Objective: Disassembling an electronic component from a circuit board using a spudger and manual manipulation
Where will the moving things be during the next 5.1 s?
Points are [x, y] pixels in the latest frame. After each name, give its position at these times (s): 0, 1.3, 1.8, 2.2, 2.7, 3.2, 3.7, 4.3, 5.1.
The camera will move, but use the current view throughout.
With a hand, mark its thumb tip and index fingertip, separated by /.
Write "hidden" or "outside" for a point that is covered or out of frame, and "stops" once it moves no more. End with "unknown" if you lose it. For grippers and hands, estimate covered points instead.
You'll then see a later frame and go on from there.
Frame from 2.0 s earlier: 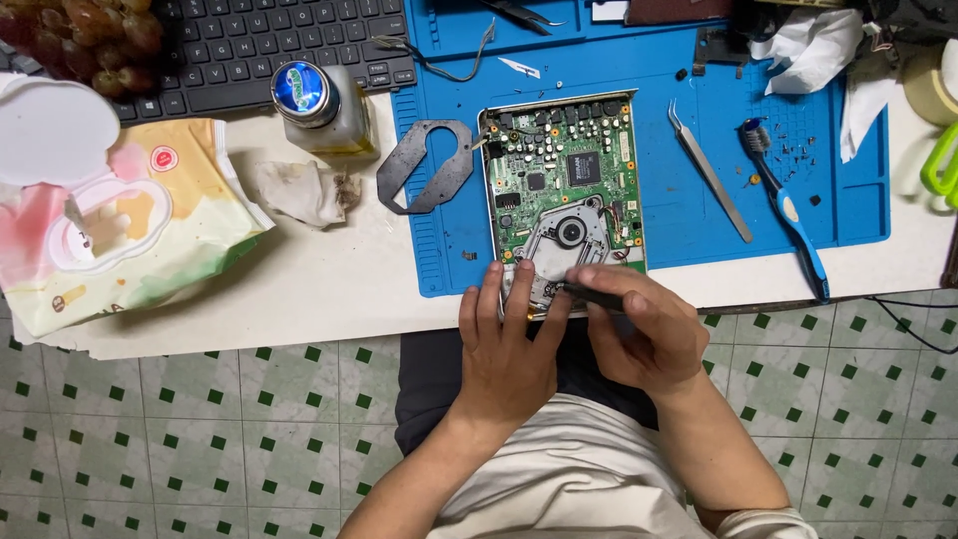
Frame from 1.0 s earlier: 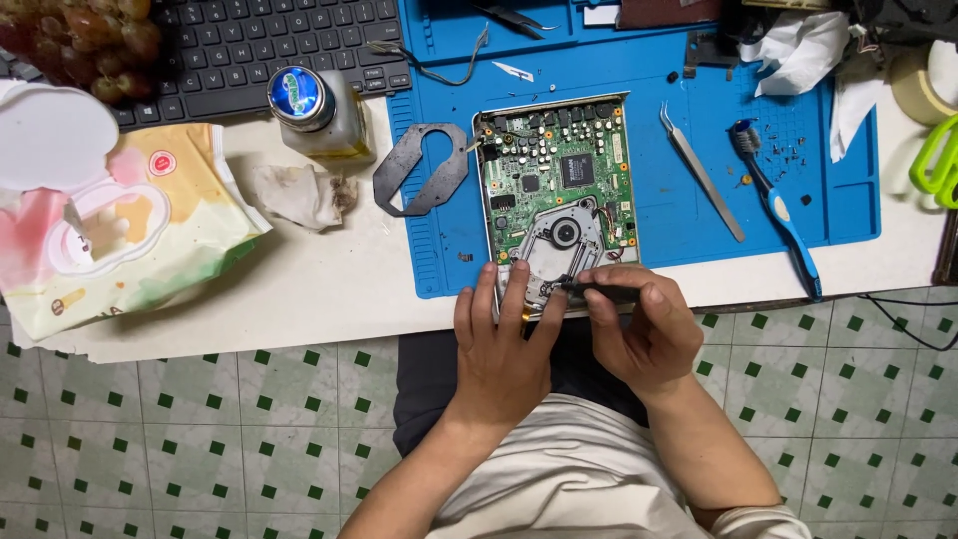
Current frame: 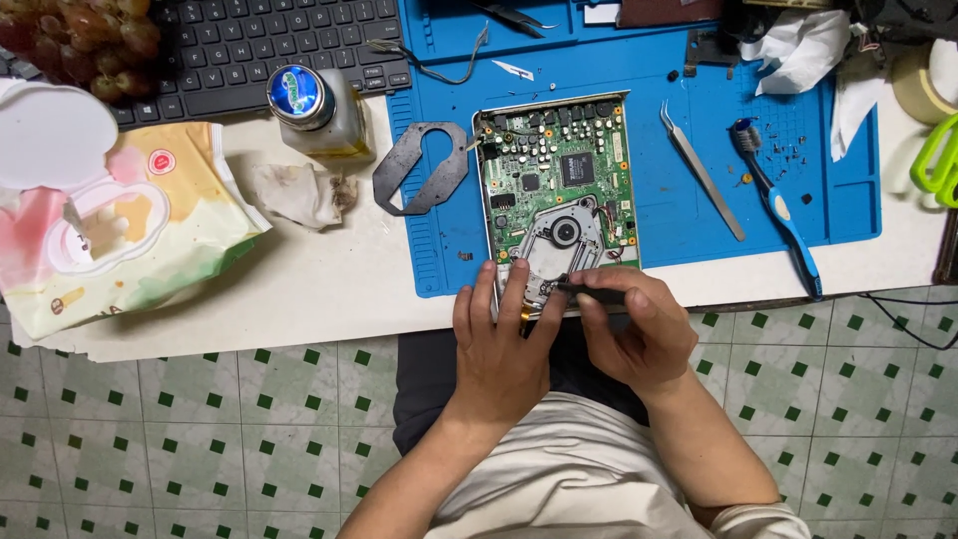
black precision screwdriver: [599, 293] [616, 298] [644, 277] [667, 261] [675, 238] [672, 241] [680, 241] stops
optical drive laser pickup sled: [542, 287] [542, 287] [542, 287] [542, 287] [542, 287] [544, 286] [542, 281] [547, 277] [554, 258]
left hand: [546, 320]/[564, 293] [556, 327]/[570, 296] [547, 331]/[574, 298] [560, 335]/[566, 305] [567, 321]/[570, 303] [569, 314]/[577, 288] [569, 317]/[572, 279] [607, 331]/[577, 277] [616, 329]/[586, 252]
right hand: [585, 303]/[625, 287] [589, 302]/[644, 293] [619, 285]/[702, 268] [657, 265]/[745, 244] [666, 241]/[738, 206] [662, 244]/[726, 210] stops

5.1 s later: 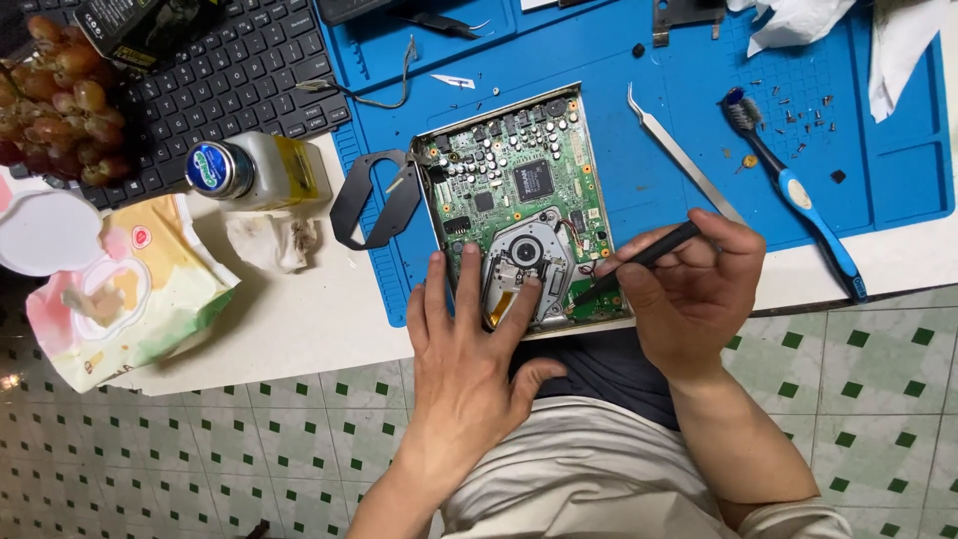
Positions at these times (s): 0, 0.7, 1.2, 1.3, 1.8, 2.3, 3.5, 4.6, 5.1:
black precision screwdriver: [641, 260] [641, 262] [642, 259] [643, 260] [662, 255] [692, 248] [640, 262] [635, 259] [643, 240]
optical drive laser pickup sled: [518, 279] [511, 306] [514, 295] [519, 278] [521, 275] [517, 294] [514, 281] stops
left hand: [568, 364]/[535, 278] [565, 373]/[529, 314] [568, 354]/[533, 304] [568, 344]/[539, 280] [570, 352]/[540, 279] [580, 356]/[543, 299] [564, 344]/[539, 296] [561, 351]/[534, 296] [551, 339]/[529, 280]
right hand: [628, 267]/[692, 228] [634, 267]/[698, 227] [637, 270]/[697, 225] [635, 269]/[697, 227] [657, 262]/[728, 221] [694, 250]/[764, 207] [616, 260]/[677, 231] [619, 263]/[694, 232] [640, 246]/[716, 209]

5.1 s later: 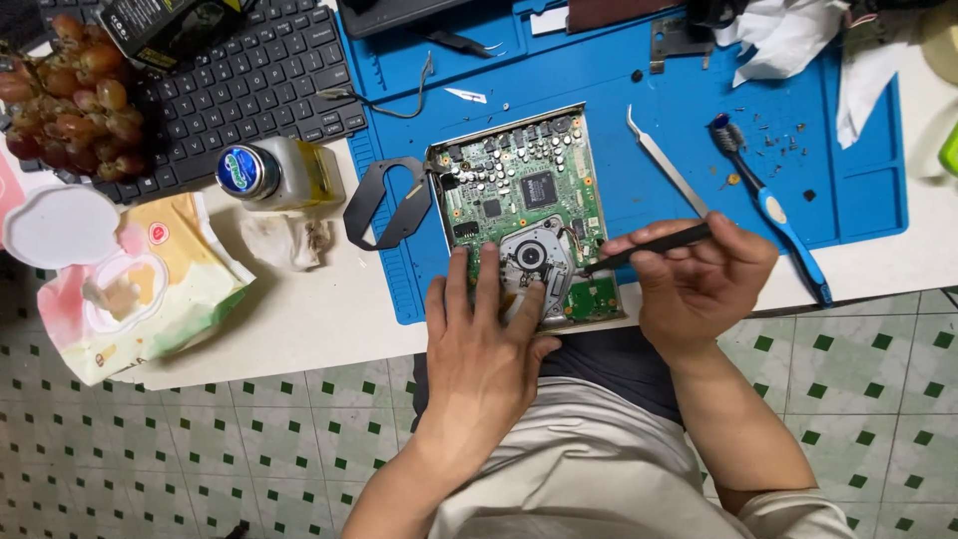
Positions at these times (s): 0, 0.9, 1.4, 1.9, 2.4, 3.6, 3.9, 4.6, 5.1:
black precision screwdriver: [647, 249] [669, 241] stops
optical drive laser pickup sled: [522, 280] [526, 279] [522, 293] [525, 282] [521, 300] [526, 274] [520, 291] [520, 296] [525, 274]
left hand: [556, 336]/[538, 282] [553, 364]/[521, 287] [538, 354]/[520, 302] [537, 341]/[525, 288] [541, 347]/[522, 306] [533, 327]/[525, 277] [532, 331]/[520, 300] [524, 333]/[517, 302] [524, 336]/[525, 273]
right hand: [642, 254]/[712, 224] [664, 251]/[730, 214] [669, 247]/[737, 208] [664, 247]/[732, 213] [662, 246]/[729, 210] [669, 241]/[735, 210] stops

